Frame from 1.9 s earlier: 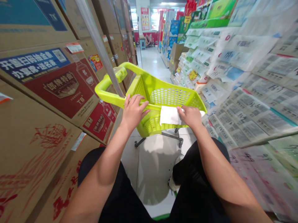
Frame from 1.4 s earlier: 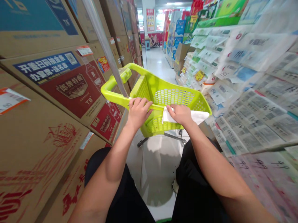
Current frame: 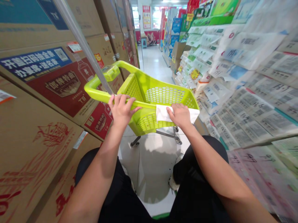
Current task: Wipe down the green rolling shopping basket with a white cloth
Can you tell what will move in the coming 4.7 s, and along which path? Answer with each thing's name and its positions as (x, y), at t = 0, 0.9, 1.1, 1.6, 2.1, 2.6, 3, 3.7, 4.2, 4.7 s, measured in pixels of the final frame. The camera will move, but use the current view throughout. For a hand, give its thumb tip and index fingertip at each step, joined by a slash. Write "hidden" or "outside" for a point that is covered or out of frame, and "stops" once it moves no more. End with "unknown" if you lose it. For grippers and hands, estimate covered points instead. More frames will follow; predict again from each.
green rolling shopping basket: (149, 100) (147, 99) (147, 99) (143, 99) (144, 98) (143, 99) (147, 99) (147, 100) (147, 99) (150, 99)
white cloth: (176, 114) (176, 113) (173, 112) (166, 112) (152, 110) (172, 112) (156, 111) (166, 112) (177, 112) (175, 112)
left hand: (139, 106)/(136, 101) (140, 105)/(134, 99) (140, 105)/(135, 100) (136, 105)/(131, 100) (135, 106)/(133, 100) (138, 105)/(132, 100) (140, 107)/(140, 101) (145, 108)/(139, 102) (138, 108)/(136, 100) (121, 100)/(117, 97)
right hand: (167, 108)/(171, 109) (167, 109)/(171, 107) (159, 111)/(165, 104) (156, 112)/(160, 102) (139, 117)/(143, 102) (163, 111)/(166, 103) (143, 115)/(144, 102) (149, 110)/(156, 107) (161, 110)/(169, 108) (156, 108)/(164, 106)

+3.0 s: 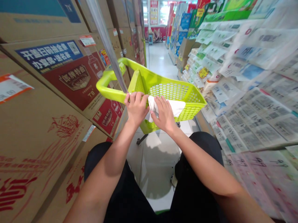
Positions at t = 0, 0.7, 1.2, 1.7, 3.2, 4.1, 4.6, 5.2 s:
white cloth: (165, 108) (174, 110) (185, 111) (183, 110) (173, 111) (172, 112) (188, 115) (171, 110)
left hand: (148, 103)/(149, 98) (154, 105)/(148, 98) (147, 104)/(145, 96) (131, 96)/(126, 93) (143, 101)/(138, 92) (148, 102)/(143, 98) (146, 102)/(142, 97) (145, 101)/(143, 96)
right hand: (152, 111)/(153, 98) (158, 107)/(164, 104) (169, 108)/(177, 106) (165, 105)/(172, 104) (159, 106)/(166, 107) (158, 106)/(163, 107) (174, 110)/(182, 111) (159, 105)/(164, 107)

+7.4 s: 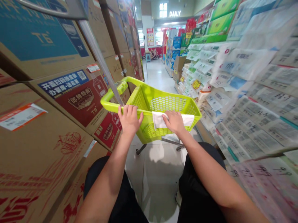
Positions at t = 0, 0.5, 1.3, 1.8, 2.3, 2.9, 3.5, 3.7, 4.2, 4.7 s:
white cloth: (171, 120) (163, 120) (177, 120) (170, 121) (176, 121) (177, 121) (162, 121) (161, 121) (179, 123) (161, 122)
right hand: (162, 116)/(164, 116) (154, 117)/(156, 115) (163, 118)/(167, 116) (161, 119)/(163, 116) (161, 116)/(165, 114) (166, 119)/(168, 115) (150, 118)/(157, 117) (152, 119)/(158, 118) (171, 120)/(179, 119) (152, 120)/(159, 119)

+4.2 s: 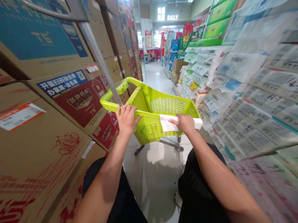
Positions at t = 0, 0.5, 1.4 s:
white cloth: (178, 123) (161, 122) (165, 118)
right hand: (170, 120)/(177, 119) (152, 120)/(159, 119) (160, 116)/(163, 111)

